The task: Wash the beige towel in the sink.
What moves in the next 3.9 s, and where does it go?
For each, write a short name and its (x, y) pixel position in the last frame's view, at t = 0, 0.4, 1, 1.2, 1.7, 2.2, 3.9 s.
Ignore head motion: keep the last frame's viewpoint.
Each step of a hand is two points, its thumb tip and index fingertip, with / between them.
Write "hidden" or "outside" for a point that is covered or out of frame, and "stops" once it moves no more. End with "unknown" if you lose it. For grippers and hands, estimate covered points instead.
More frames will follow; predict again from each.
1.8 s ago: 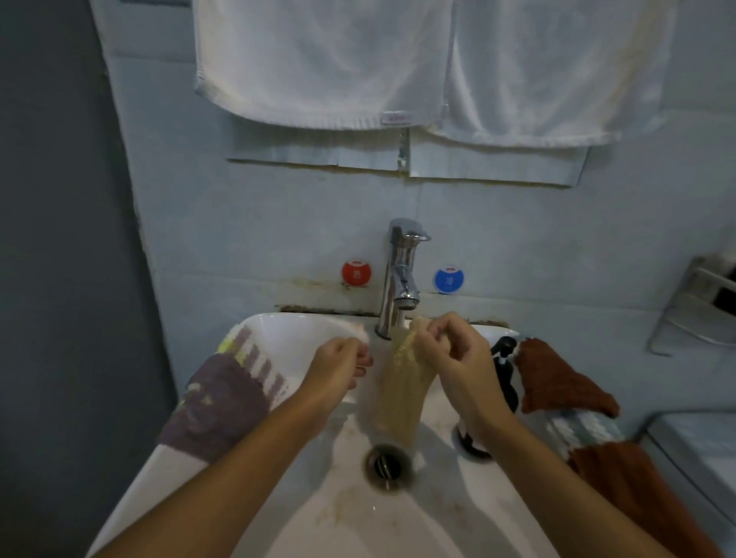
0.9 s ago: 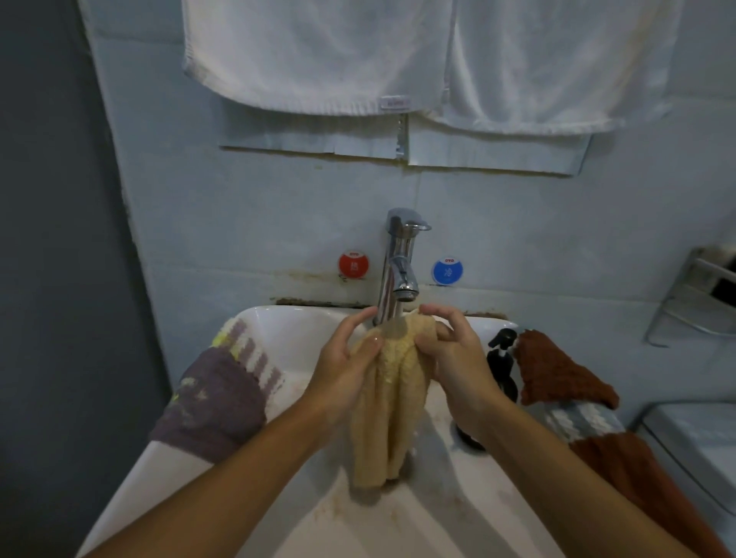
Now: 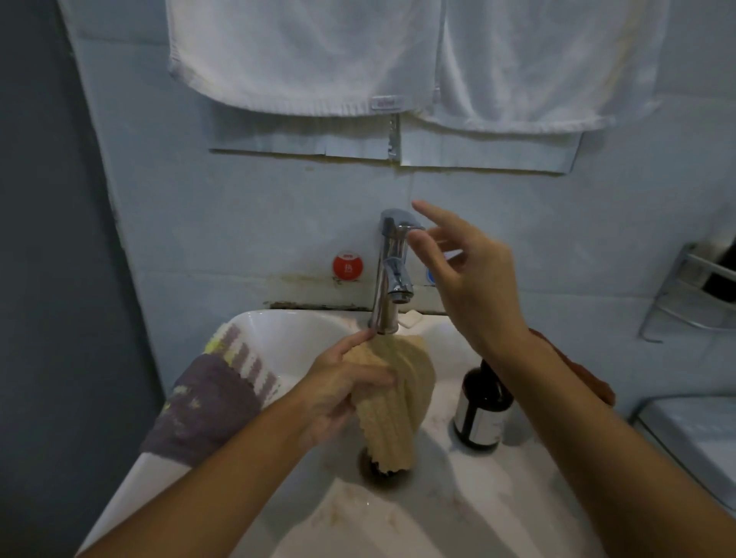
beige towel: (393, 397) (391, 387) (393, 392) (390, 384) (468, 407) (478, 399) (369, 371)
left hand: (399, 383)/(389, 332) (396, 370)/(391, 333) (397, 374)/(391, 331) (398, 378)/(391, 334) (490, 396)/(469, 343) (495, 386)/(472, 331) (324, 319)/(345, 346)
right hand: (415, 230)/(420, 198) (412, 208)/(408, 206) (412, 204)/(411, 199) (417, 229)/(413, 217) (475, 292)/(473, 300) (476, 298)/(472, 306) (427, 315)/(392, 334)

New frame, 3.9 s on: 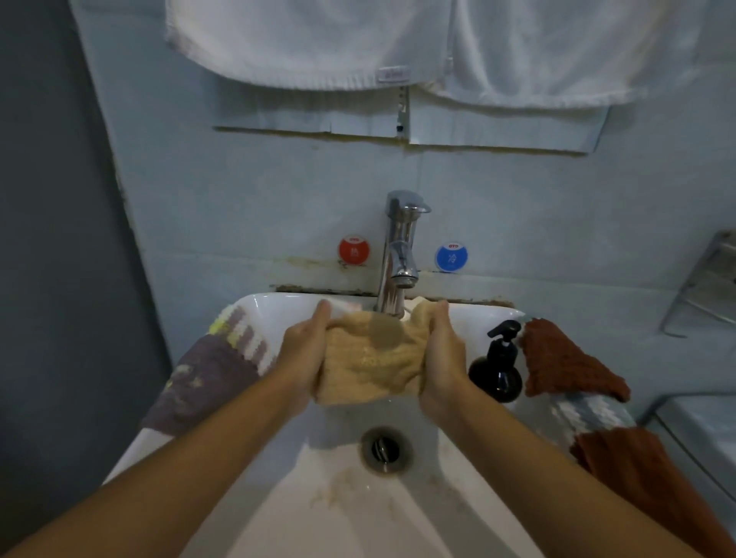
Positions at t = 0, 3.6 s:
left hand: (327, 303)/(348, 330) (372, 336)/(384, 348)
right hand: (433, 301)/(397, 320) (380, 325)/(366, 347)

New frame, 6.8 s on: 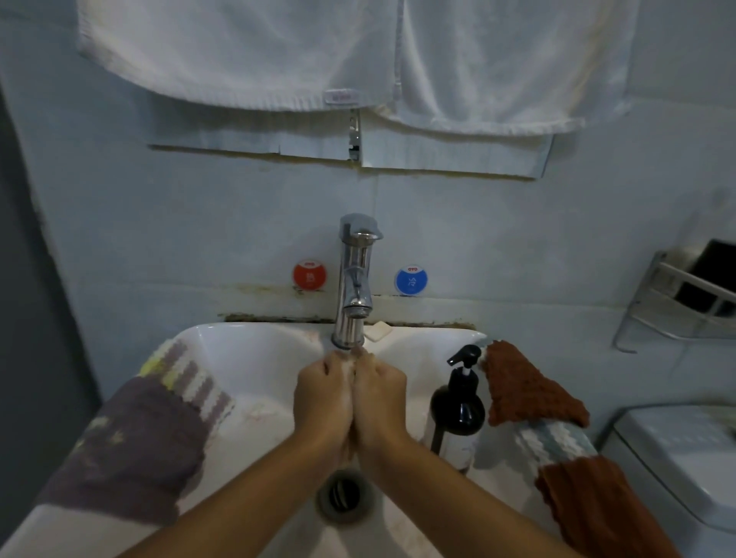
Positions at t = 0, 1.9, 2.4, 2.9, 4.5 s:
beige towel: (350, 414) hidden (339, 445) (349, 458) (330, 462)

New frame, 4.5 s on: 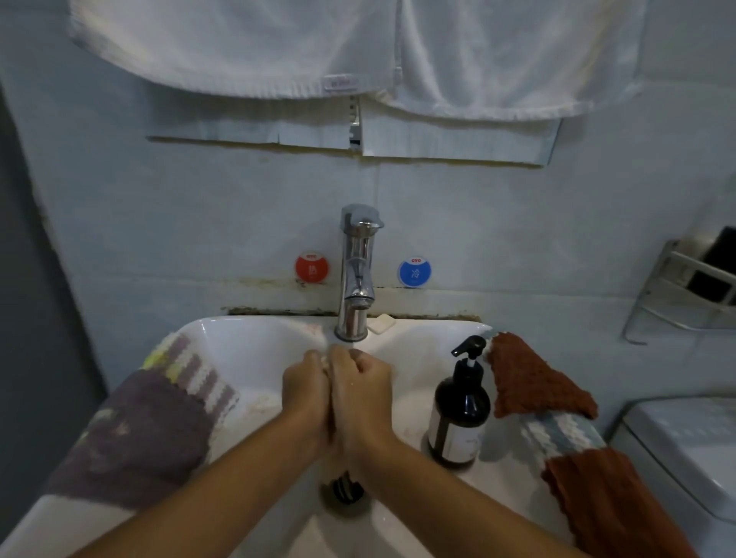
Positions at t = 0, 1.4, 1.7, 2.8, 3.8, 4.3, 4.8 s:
beige towel: (333, 454) (343, 451) (342, 453) (328, 393) (344, 417) (355, 409) (354, 441)
left hand: (319, 351)/(335, 363) (331, 346)/(347, 362) (339, 347)/(357, 364) (336, 317)/(331, 343) (339, 333)/(355, 358) (334, 352)/(354, 371) (326, 348)/(349, 366)
right hand: (333, 351)/(317, 371) (342, 351)/(332, 371) (344, 350)/(331, 368) (363, 352)/(334, 348) (335, 342)/(319, 365) (346, 350)/(332, 358) (342, 352)/(330, 369)

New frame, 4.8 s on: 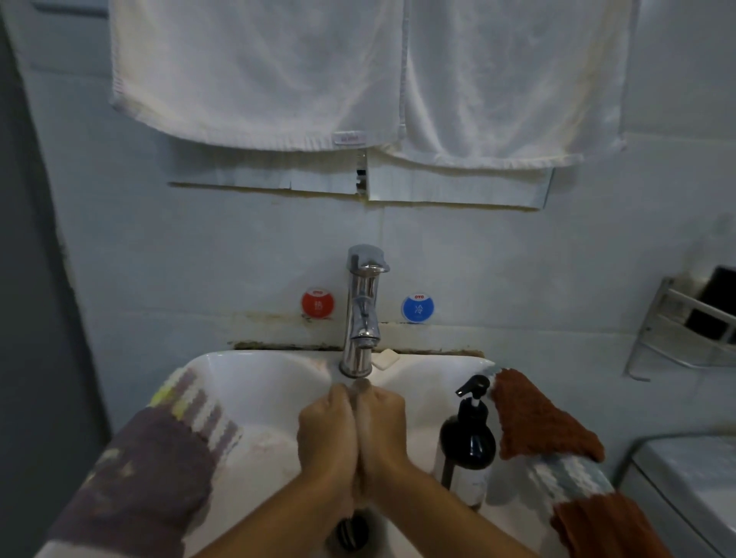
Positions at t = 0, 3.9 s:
beige towel: (359, 483) (363, 431)
right hand: (347, 389)/(334, 407) (386, 382)/(372, 397)

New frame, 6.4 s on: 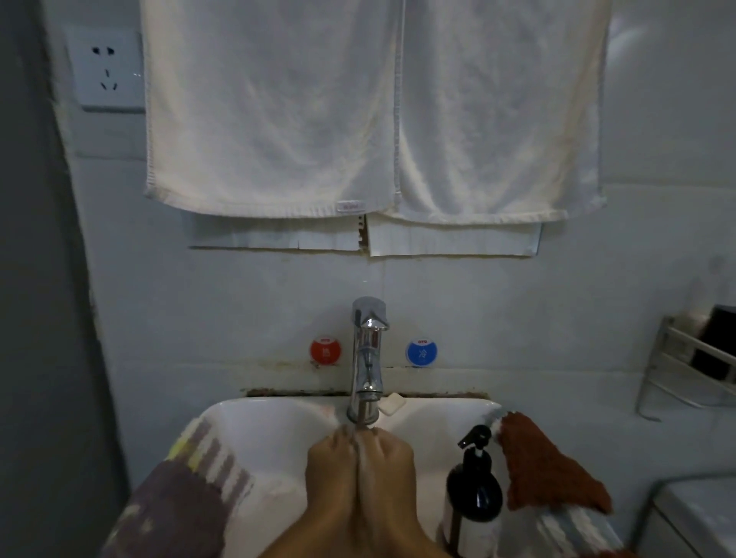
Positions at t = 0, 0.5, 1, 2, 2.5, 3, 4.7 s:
beige towel: hidden hidden (364, 537) (361, 537) (372, 530) (365, 512) (375, 491)

